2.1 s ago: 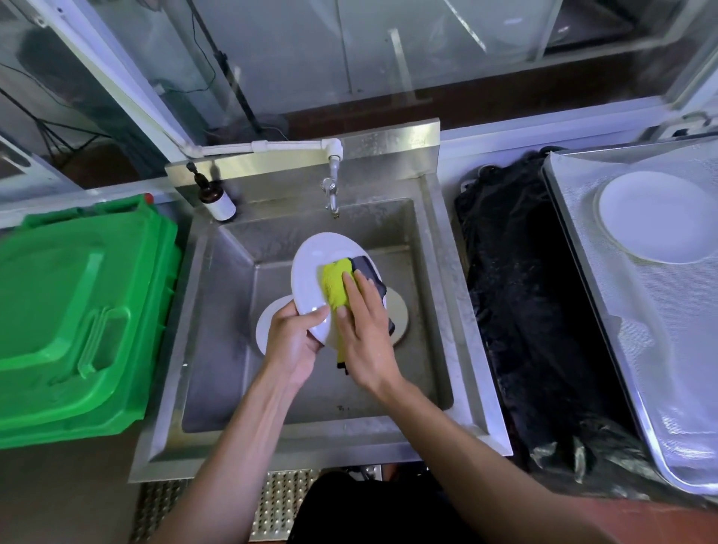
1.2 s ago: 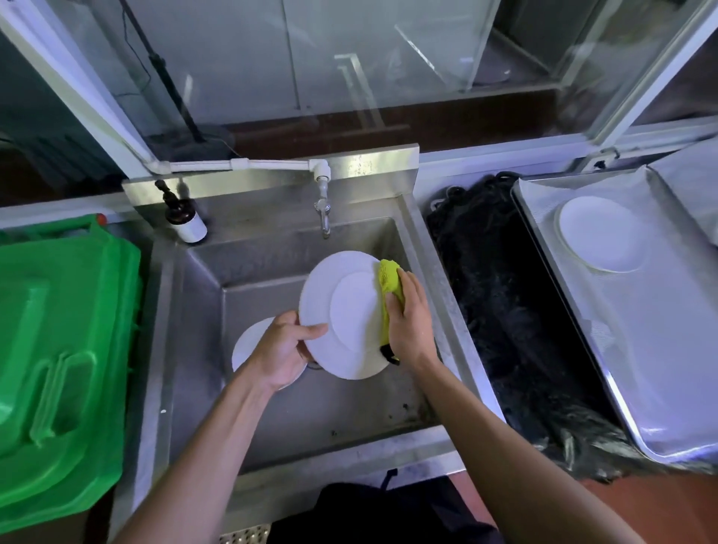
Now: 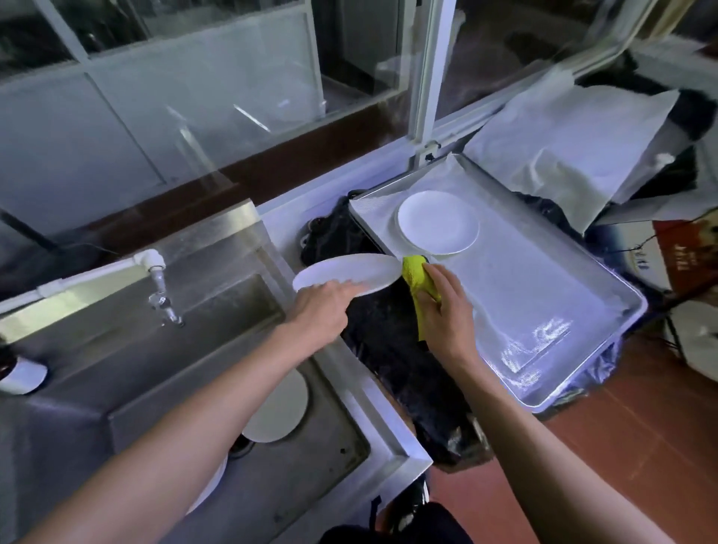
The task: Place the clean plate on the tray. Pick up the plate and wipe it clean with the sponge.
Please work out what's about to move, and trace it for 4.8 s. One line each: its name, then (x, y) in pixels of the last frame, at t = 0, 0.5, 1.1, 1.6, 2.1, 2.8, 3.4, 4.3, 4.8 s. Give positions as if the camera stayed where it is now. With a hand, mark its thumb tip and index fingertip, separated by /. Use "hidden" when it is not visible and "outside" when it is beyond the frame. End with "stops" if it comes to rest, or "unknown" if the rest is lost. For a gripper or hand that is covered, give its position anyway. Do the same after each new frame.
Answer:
yellow and gray sponge cloth: (417, 283) (493, 269) (497, 263) (492, 259) (484, 260) (324, 301) (212, 402) (249, 387) (250, 389)
white plate: (348, 275) (417, 250) (429, 235) (430, 229) stops
left hand: (329, 300)/(367, 276) (410, 267)/(436, 254) (419, 260)/(450, 236) (435, 259)/(446, 234) (430, 262)/(440, 253) (290, 344)/(296, 331) (197, 448)/(205, 430) (236, 429)/(236, 410) (249, 419)/(236, 417)
right hand: (421, 291)/(422, 267) (496, 277)/(498, 256) (500, 272)/(501, 254) (494, 268)/(496, 251) (490, 271)/(488, 252) (337, 314)/(329, 291) (223, 410)/(215, 390) (257, 390)/(250, 377) (257, 391)/(253, 379)

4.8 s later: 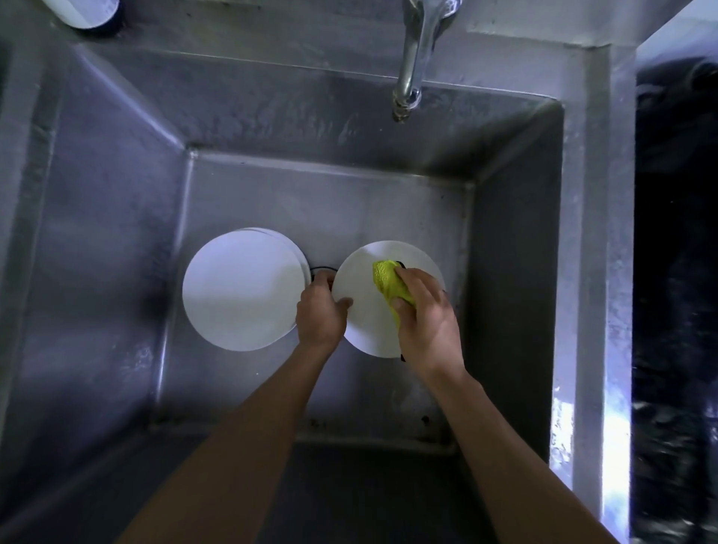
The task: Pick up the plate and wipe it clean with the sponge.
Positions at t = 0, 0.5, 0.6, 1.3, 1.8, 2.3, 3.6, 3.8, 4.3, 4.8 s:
yellow and gray sponge cloth: (390, 284) (398, 296) (399, 299) (412, 344) (421, 351) (437, 391) (593, 316) (597, 341) (523, 488) (487, 500)
white plate: (387, 298) (388, 302) (386, 304) (369, 322) (370, 335) (427, 362) (532, 498) (535, 499) (522, 449) (456, 457)
left hand: (350, 299)/(336, 281) (347, 309)/(332, 299) (344, 312)/(331, 302) (334, 339)/(341, 324) (337, 383)/(340, 341) (373, 450)/(368, 374) outside/(450, 499) outside/(435, 480) outside/(440, 467) outside/(369, 479)
right hand: (399, 297)/(401, 271) (406, 313)/(407, 284) (409, 318)/(410, 288) (420, 364)/(422, 327) (439, 387)/(436, 327) (460, 445)/(425, 366) (587, 362)/(608, 247) (596, 397)/(605, 289) outside/(507, 424) outside/(481, 452)

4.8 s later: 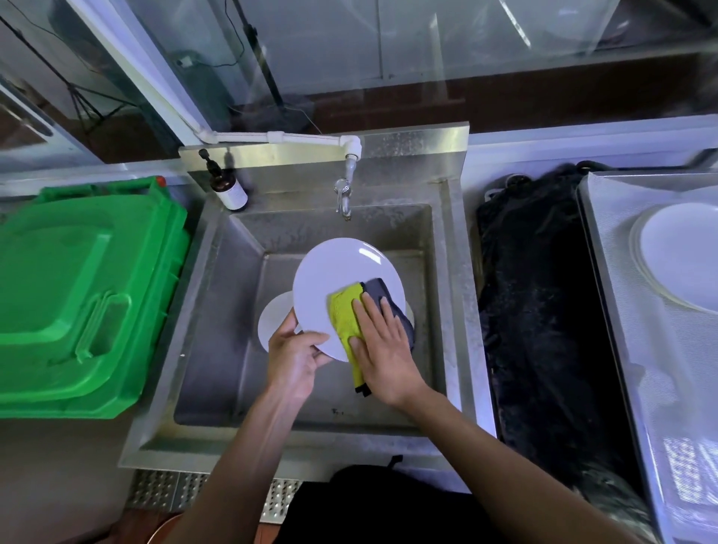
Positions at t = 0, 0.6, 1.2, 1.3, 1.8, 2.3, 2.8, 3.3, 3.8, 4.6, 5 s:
yellow and gray sponge cloth: (361, 314) (372, 277) (336, 292) (335, 282) (375, 281) (353, 302) (375, 302) (387, 294) (388, 289) (383, 283) (409, 273)
white plate: (349, 299) (354, 313) (370, 325) (367, 327) (356, 322) (348, 290) (342, 284) (340, 287) (344, 314) (345, 308) (366, 284)
left hand: (330, 340)/(322, 302) (329, 345)/(328, 311) (331, 350)/(335, 331) (329, 351)/(337, 326) (327, 350)/(330, 312) (327, 323)/(324, 293) (319, 327)/(318, 294) (311, 328)/(314, 297) (301, 327)/(320, 302) (305, 307)/(354, 281) (311, 288)/(321, 307)
right hand: (355, 336)/(358, 300) (365, 293)/(365, 261) (333, 316)/(323, 281) (334, 305)/(325, 271) (368, 291)/(377, 263) (344, 317)/(355, 285) (362, 313)/(382, 287) (384, 295)/(400, 269) (383, 296)/(393, 264) (398, 300)/(387, 272) (425, 288)/(416, 263)

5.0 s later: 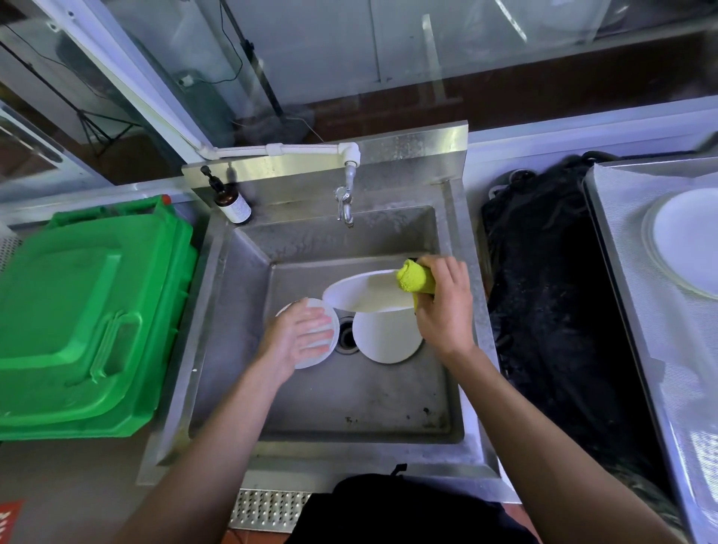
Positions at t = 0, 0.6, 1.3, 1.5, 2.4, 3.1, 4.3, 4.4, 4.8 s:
yellow and gray sponge cloth: (414, 278) (399, 293) (383, 281) (371, 281) (351, 295) (392, 279) (336, 292) (332, 293) (344, 274)
white plate: (370, 292) (354, 286) (346, 283) (350, 284) (339, 279) (348, 288) (369, 330) (368, 333) (340, 331)
left hand: (315, 299)/(327, 316) (329, 289)/(337, 285) (329, 292)/(330, 282) (334, 293)/(336, 282) (322, 295)/(326, 278) (327, 312)/(333, 291) (337, 351)/(351, 333) (339, 348)/(349, 331) (320, 349)/(328, 328)
right hand: (431, 293)/(420, 267) (425, 309)/(405, 279) (380, 298)/(387, 249) (372, 293)/(374, 261) (349, 317)/(352, 288) (397, 288)/(405, 259) (332, 318)/(317, 288) (331, 316)/(317, 285) (353, 282)/(353, 254)

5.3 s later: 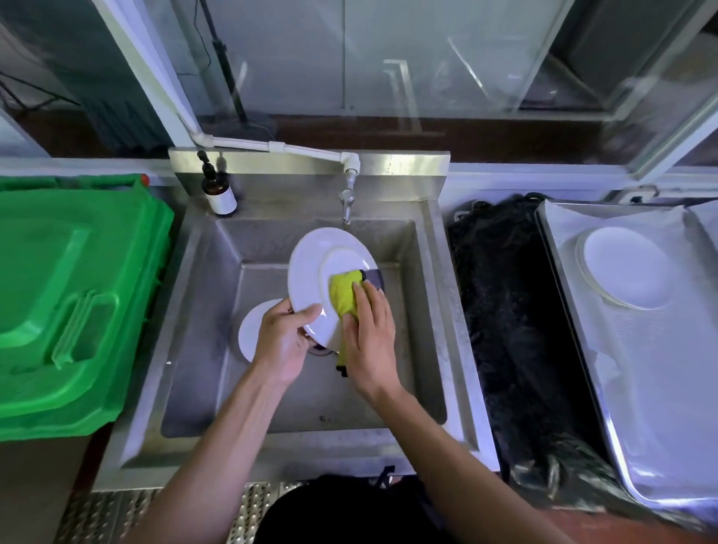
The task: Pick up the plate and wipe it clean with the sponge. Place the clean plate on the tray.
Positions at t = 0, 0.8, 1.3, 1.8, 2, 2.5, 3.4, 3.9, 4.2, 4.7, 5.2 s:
yellow and gray sponge cloth: (351, 295) (384, 300) (373, 282) (466, 278) (532, 279) (681, 315) (688, 327) (688, 334) (693, 337) (661, 305) (495, 276)
white plate: (334, 288) (345, 305) (354, 313) (433, 267) (481, 255) (592, 251) (606, 270) stops
left hand: (321, 309)/(325, 297) (305, 321)/(317, 307) (337, 321)/(344, 311) (420, 282)/(408, 282) (462, 265)/(471, 273) (599, 265)/(642, 262) (608, 292)/(645, 288) (594, 294)/(635, 285) (609, 301)/(627, 290) (586, 297)/(584, 297) (442, 300)/(449, 293)
right hand: (351, 314)/(358, 287) (388, 302)/(400, 277) (376, 295)/(389, 265) (469, 296)/(475, 271) (539, 300)/(545, 272) (682, 329)/(694, 308) (690, 336)/(697, 321) (692, 344)/(696, 329) (698, 349)/(703, 333) (665, 318)/(669, 298) (501, 290)/(502, 268)

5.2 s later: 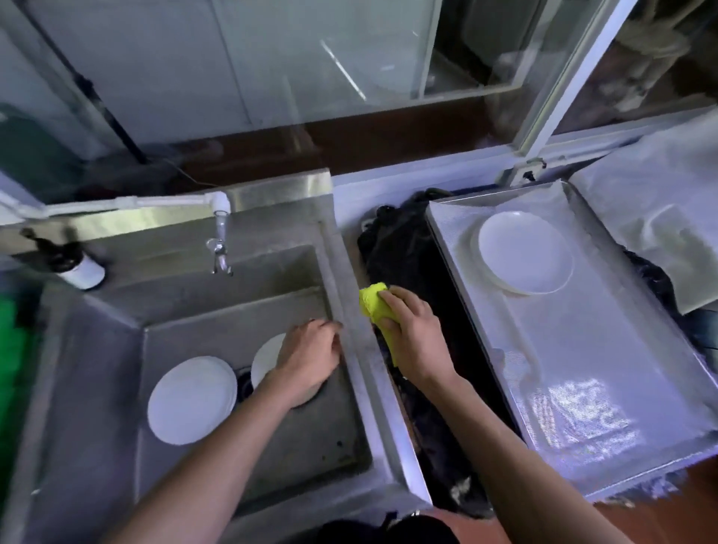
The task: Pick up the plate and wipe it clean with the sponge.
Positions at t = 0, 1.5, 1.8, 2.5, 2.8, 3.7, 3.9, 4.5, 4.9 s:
yellow and gray sponge cloth: (377, 306) (282, 364) (280, 366) (286, 377) (290, 381) (266, 354) (245, 358) (168, 335) (195, 325)
white plate: (277, 366) (284, 368) (283, 368) (291, 379) (283, 386) (258, 360) (255, 357) (215, 378) (185, 377)
left hand: (334, 341)/(345, 328) (262, 384)/(258, 369) (260, 381)/(258, 371) (273, 396)/(275, 383) (268, 409)/(271, 394) (235, 398)/(235, 375) (223, 400)/(230, 371) (160, 415)/(182, 385) (139, 420)/(156, 390)
right hand: (385, 321)/(383, 295) (289, 371)/(285, 355) (287, 372)/(285, 356) (294, 385)/(291, 367) (299, 390)/(296, 369) (274, 378)/(255, 357) (263, 392)/(229, 367) (169, 360)/(152, 332) (193, 343)/(196, 311)

